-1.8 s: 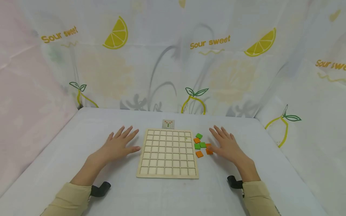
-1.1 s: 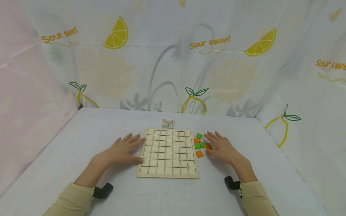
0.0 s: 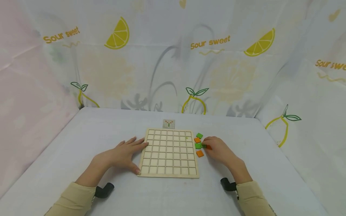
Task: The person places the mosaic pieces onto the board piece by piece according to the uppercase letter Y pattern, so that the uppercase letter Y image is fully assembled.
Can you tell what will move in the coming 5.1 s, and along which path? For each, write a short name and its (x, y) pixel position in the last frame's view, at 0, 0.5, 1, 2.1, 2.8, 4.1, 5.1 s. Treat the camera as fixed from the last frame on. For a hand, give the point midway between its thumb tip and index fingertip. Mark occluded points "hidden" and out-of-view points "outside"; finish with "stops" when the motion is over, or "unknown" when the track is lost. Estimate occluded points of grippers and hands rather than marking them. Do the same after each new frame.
green square tile: (204, 145) (204, 146) (205, 146) (204, 144) (200, 145) (184, 151) (174, 161)
right hand: (201, 148) (201, 149) (201, 149) (201, 148) (198, 148) (183, 154) (172, 164)

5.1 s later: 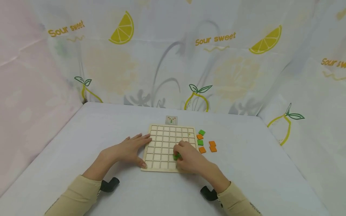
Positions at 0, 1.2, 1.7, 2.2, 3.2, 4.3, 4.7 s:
right hand: (175, 159) (171, 161) (171, 161) (172, 161) (175, 157) (188, 146) (192, 143)

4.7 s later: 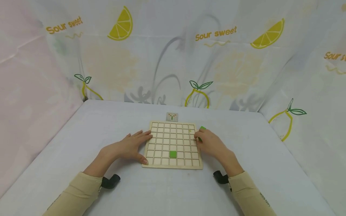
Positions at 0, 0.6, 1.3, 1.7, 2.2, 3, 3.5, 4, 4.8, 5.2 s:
green square tile: hidden (201, 139) (202, 140) (202, 140) (202, 140) (198, 139) (195, 139) (191, 141) (182, 145) (180, 146)
right hand: (193, 140) (197, 141) (199, 142) (200, 142) (199, 142) (196, 141) (192, 141) (189, 144) (179, 147) (177, 148)

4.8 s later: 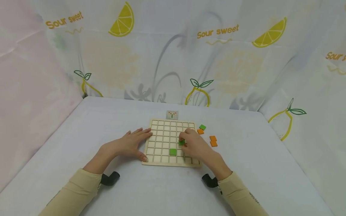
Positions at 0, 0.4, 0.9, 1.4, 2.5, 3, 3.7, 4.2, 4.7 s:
green square tile: (182, 143) (180, 144) (176, 146) stops
right hand: (179, 145) (177, 146) (174, 148) (172, 147) (170, 147) (171, 147) (180, 139) (187, 132) (194, 131)

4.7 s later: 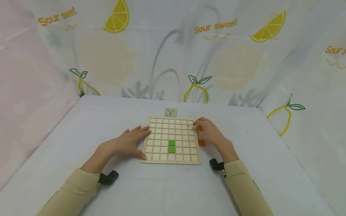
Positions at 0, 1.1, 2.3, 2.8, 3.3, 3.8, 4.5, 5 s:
green square tile: hidden (203, 127) (204, 130) (205, 131) (204, 130) (199, 129) (190, 132) (185, 133)
right hand: (193, 128) (199, 129) (202, 131) (202, 133) (201, 131) (196, 131) (187, 133) (182, 135)

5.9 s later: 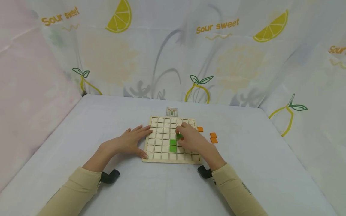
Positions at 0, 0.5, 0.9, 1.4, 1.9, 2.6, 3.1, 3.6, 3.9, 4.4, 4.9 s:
right hand: (175, 138) (172, 137) (170, 137) (170, 137) (171, 137) (177, 134) (185, 129) (194, 127) (196, 129) stops

